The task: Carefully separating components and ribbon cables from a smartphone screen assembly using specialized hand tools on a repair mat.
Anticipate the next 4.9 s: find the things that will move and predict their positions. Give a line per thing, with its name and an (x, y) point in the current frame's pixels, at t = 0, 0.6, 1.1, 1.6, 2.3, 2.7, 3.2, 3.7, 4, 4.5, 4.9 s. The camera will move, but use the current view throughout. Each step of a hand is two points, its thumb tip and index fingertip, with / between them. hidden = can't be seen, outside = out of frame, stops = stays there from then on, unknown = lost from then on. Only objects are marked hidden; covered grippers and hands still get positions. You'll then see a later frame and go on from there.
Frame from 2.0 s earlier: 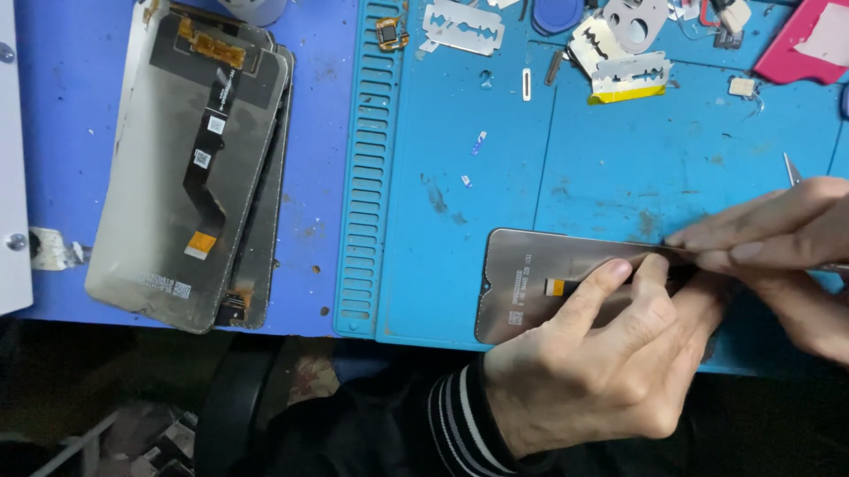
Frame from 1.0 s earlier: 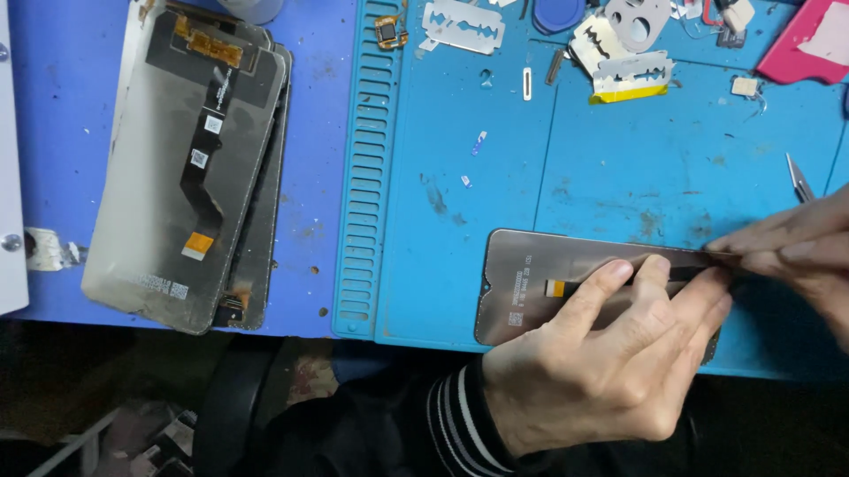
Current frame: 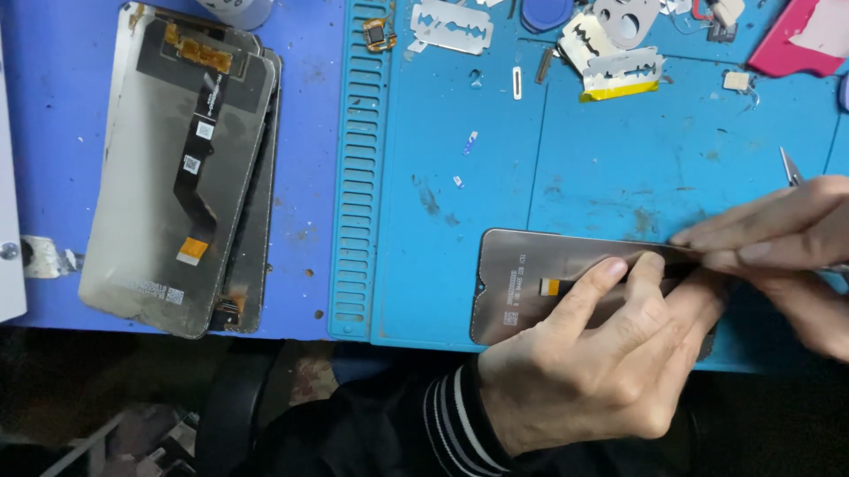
thin metal scalpel tool: (756, 256) (765, 258) (776, 260) (777, 257) (757, 251) (760, 252) stops
right hand: (723, 253)/(705, 254) (725, 262)/(716, 267) (744, 266)/(731, 262) (747, 247)/(727, 247) (726, 256)/(725, 264) (730, 260)/(713, 247) (716, 249)/(699, 256) (714, 255)/(695, 265) (719, 267)/(698, 264) (716, 256)/(690, 267) (708, 254)/(685, 258)

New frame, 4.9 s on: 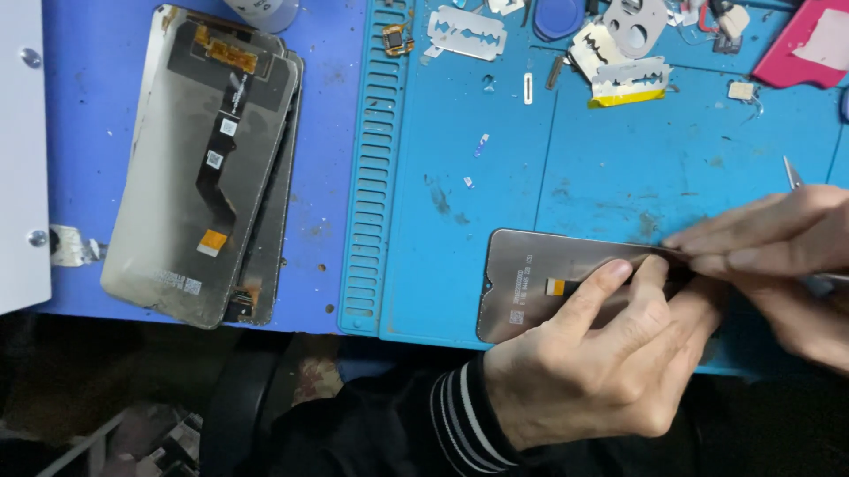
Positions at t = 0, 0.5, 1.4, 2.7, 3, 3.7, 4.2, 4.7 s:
thin metal scalpel tool: (753, 264) (763, 268) (779, 264) (780, 263) (779, 267) (768, 258) (762, 294) (765, 264)
left hand: (700, 334)/(703, 284) (707, 331)/(711, 279) (688, 371)/(723, 325) (612, 345)/(638, 308) (613, 343)/(639, 307) (612, 342)/(637, 303) (618, 335)/(638, 300) (614, 342)/(641, 305)
right hand: (704, 260)/(682, 264) (718, 264)/(696, 269) (728, 258)/(711, 271) (745, 252)/(726, 255) (735, 254)/(715, 264) (735, 247)/(721, 251) (738, 284)/(700, 263) (729, 246)/(703, 253)

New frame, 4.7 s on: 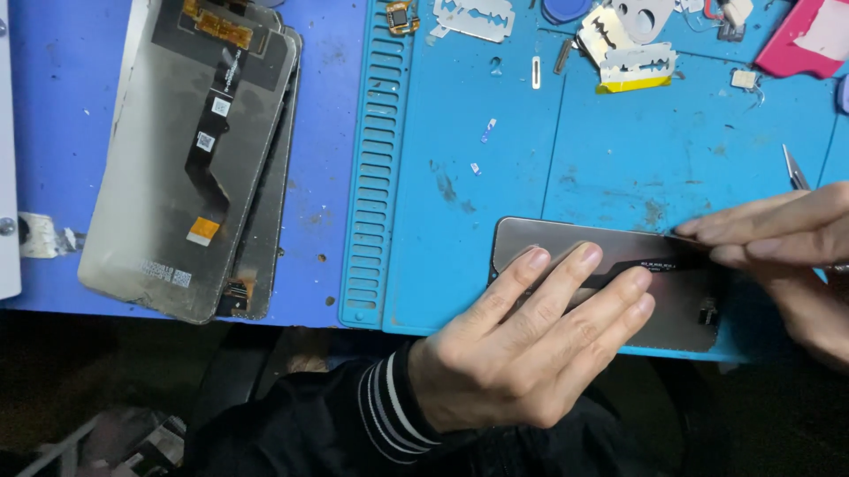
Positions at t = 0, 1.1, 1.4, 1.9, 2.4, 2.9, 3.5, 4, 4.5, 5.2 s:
thin metal scalpel tool: (761, 253) (754, 284) (776, 245) (773, 211) (780, 248) (755, 244) (751, 251) (750, 251) (744, 256) (755, 240)
right hand: (727, 234)/(699, 242) (720, 262)/(685, 258) (761, 272)/(758, 239) (760, 187)/(757, 204) (737, 237)/(736, 251) (698, 225)/(682, 239) (711, 232)/(697, 248) (711, 237)/(686, 236) (708, 246)/(680, 239) (716, 237)/(695, 239)

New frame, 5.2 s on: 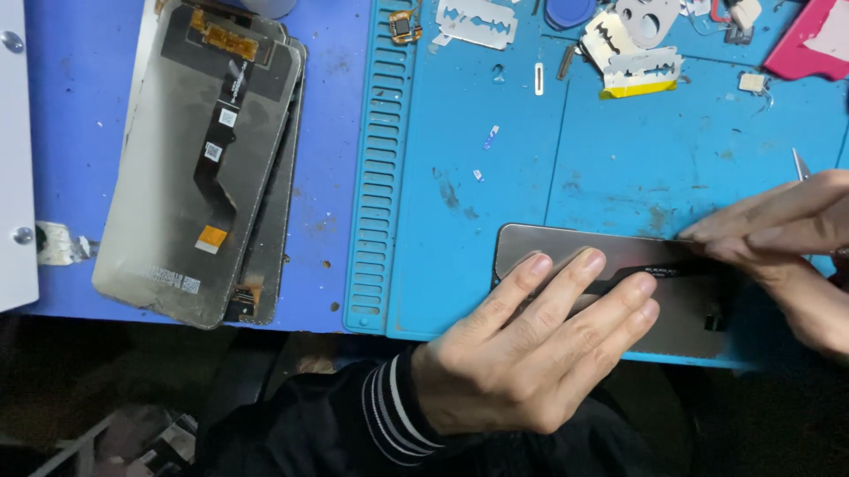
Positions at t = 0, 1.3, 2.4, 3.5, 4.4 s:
thin metal scalpel tool: (763, 246) (748, 246) (756, 247) (755, 245) (747, 239)
right hand: (722, 244)/(702, 245) (695, 238)/(688, 249) (720, 242)/(702, 242) (725, 248)/(712, 238) (710, 242)/(708, 247)

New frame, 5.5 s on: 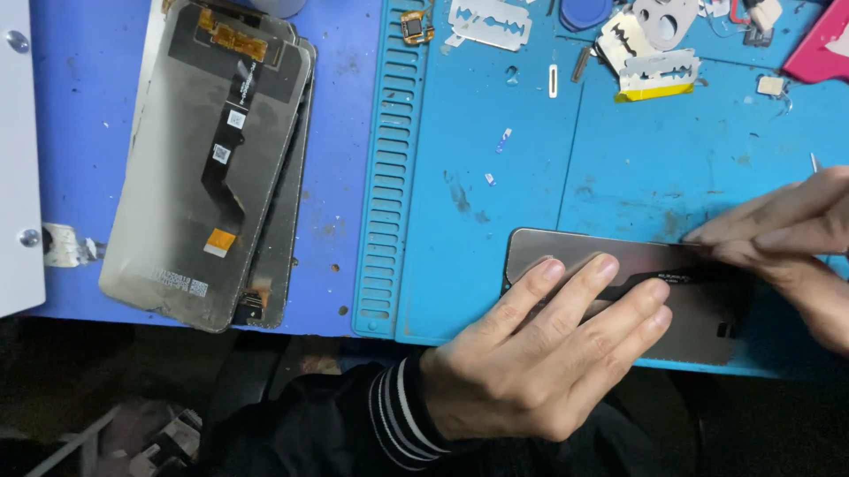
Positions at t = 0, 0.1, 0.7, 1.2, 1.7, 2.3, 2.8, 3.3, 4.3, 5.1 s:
thin metal scalpel tool: (765, 246) (755, 246) (767, 246) (755, 239) (753, 244) (758, 289) (765, 256) (760, 252) (749, 249) (778, 234)
right hand: (718, 243)/(701, 249) (720, 245)/(705, 250) (729, 240)/(734, 245) (708, 238)/(687, 244) (709, 244)/(692, 258) (760, 265)/(717, 272) (729, 245)/(714, 246) (716, 243)/(698, 254) (703, 246)/(699, 254) (777, 229)/(743, 224)

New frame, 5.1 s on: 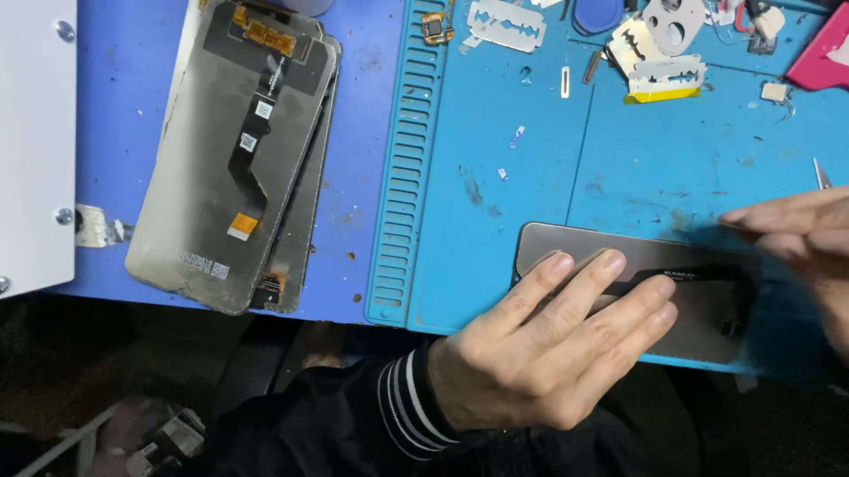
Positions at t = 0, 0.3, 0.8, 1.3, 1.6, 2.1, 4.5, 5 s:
thin metal scalpel tool: (783, 238) (738, 257) (725, 247) (707, 240) (695, 240) (725, 247) (690, 359) (712, 334)
phone screen assembly with ribbon cable: (631, 291) (636, 294) (629, 292) (626, 294) (624, 294) (631, 295) hidden (633, 408)
left hand: (650, 334)/(673, 305) (643, 348)/(676, 300) (646, 344)/(668, 292) (637, 348)/(662, 297) (627, 348)/(657, 297) (641, 358)/(673, 299) unknown
right hand: (781, 234)/(748, 229) (676, 240)/(669, 261) (676, 240)/(668, 253) (652, 231)/(650, 256) (637, 220)/(649, 265) (670, 237)/(655, 250) (603, 382)/(619, 395) (606, 361)/(619, 367)

